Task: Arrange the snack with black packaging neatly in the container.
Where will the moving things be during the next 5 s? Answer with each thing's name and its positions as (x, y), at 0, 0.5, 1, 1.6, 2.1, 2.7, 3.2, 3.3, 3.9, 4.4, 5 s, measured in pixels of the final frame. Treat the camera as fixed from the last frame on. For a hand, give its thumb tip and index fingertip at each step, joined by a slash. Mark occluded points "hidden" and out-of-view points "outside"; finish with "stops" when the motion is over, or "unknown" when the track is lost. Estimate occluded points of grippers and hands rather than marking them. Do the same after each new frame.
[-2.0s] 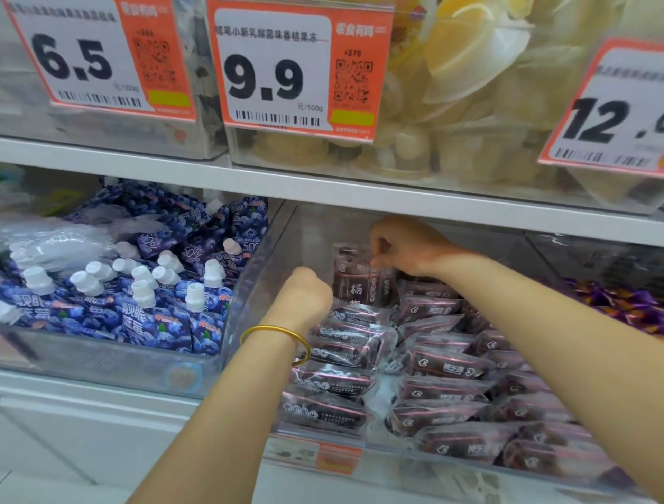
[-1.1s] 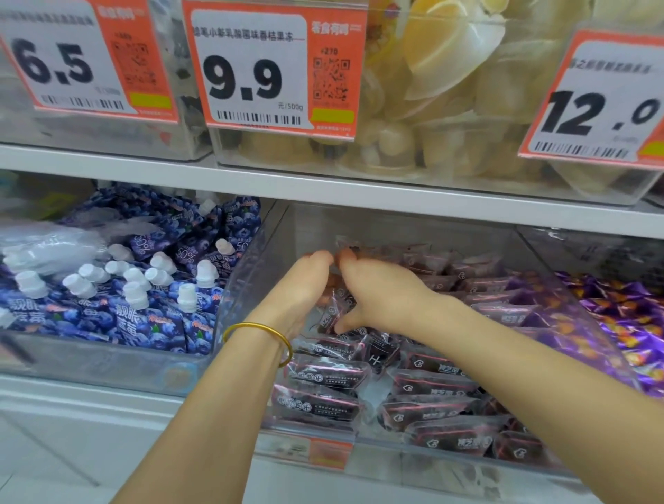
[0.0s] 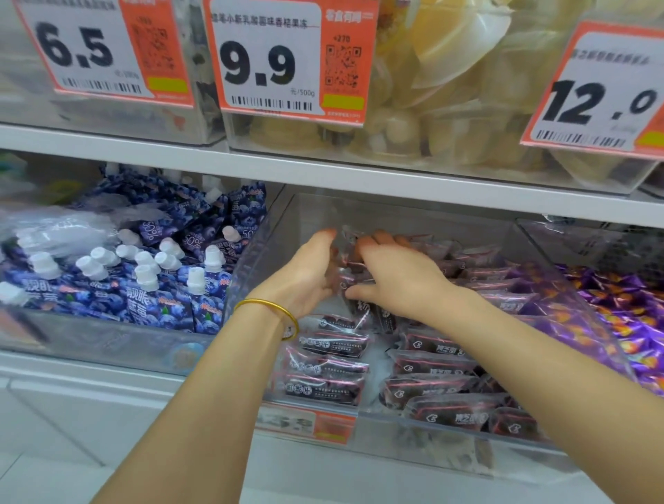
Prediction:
black snack packet: (368, 307) (376, 307) (376, 305) (385, 305) (382, 294) (385, 283) (379, 290) (384, 294) (392, 292) stops
black snack packet: (320, 389) (320, 389) (344, 378) (350, 377) (342, 363) (366, 382) (370, 383) (375, 389) (369, 389) stops
left hand: (338, 232)/(359, 249) (312, 359)/(318, 311) (304, 375)/(331, 303) (326, 348)/(328, 331) (344, 297)/(347, 302) (412, 306)/(357, 268) (369, 296)/(377, 316) (367, 313)/(380, 332) (348, 242)/(351, 268) (374, 254)/(356, 238) (445, 260)/(432, 231)
right hand: (342, 288)/(355, 242) (348, 286)/(362, 248) (351, 289)/(367, 252) (357, 286)/(373, 254) (361, 280)/(373, 254) (363, 296)/(369, 258) (369, 298)/(362, 256) (377, 293)/(363, 252) (468, 263)/(434, 247) (430, 267)/(425, 243) (533, 273)/(502, 255)

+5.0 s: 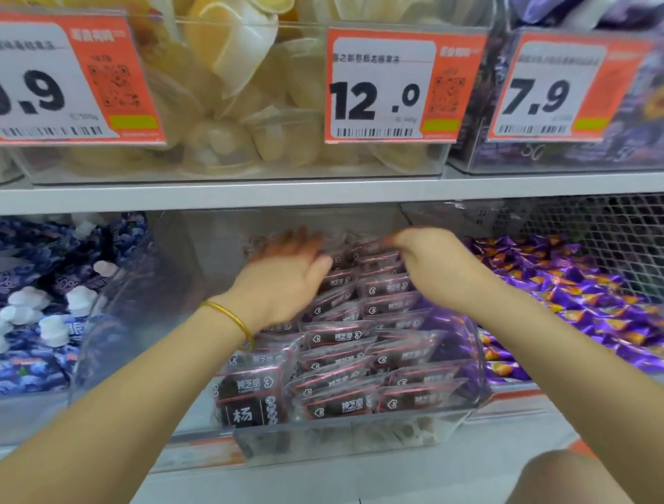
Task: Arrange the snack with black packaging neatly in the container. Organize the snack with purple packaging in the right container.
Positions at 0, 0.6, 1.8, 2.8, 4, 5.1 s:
black snack packet: (251, 403) (251, 403) (251, 403) (266, 341) (268, 341) (286, 346)
clear bin of black snacks: (296, 338) (296, 338) (299, 344) (300, 307) stops
left hand: (328, 256)/(320, 229) (349, 306)/(339, 272) (226, 374)/(205, 337) (253, 340)/(230, 292) (263, 351)/(232, 287) (540, 304)/(512, 268)
right hand: (403, 253)/(381, 242) (357, 304)/(362, 302) (325, 420)/(341, 421) (296, 277)/(295, 281) (269, 282)/(280, 278) (551, 290)/(544, 260)

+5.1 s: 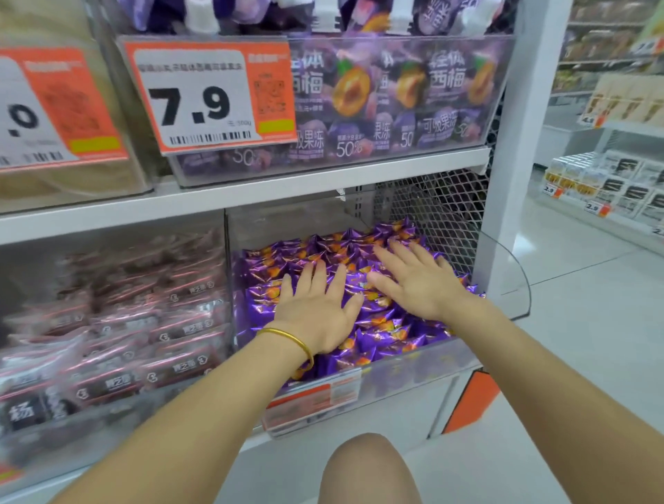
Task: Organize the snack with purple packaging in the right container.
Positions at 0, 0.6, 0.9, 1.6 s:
clear bin of purple snacks: (363, 307) (369, 315) (364, 297) (353, 291)
left hand: (356, 295)/(340, 263) (289, 330)/(285, 319) (287, 279)/(269, 287) (329, 344)/(323, 338)
right hand: (368, 280)/(372, 250) (379, 359)/(382, 358) (368, 326)/(373, 327) (354, 338)/(361, 316)

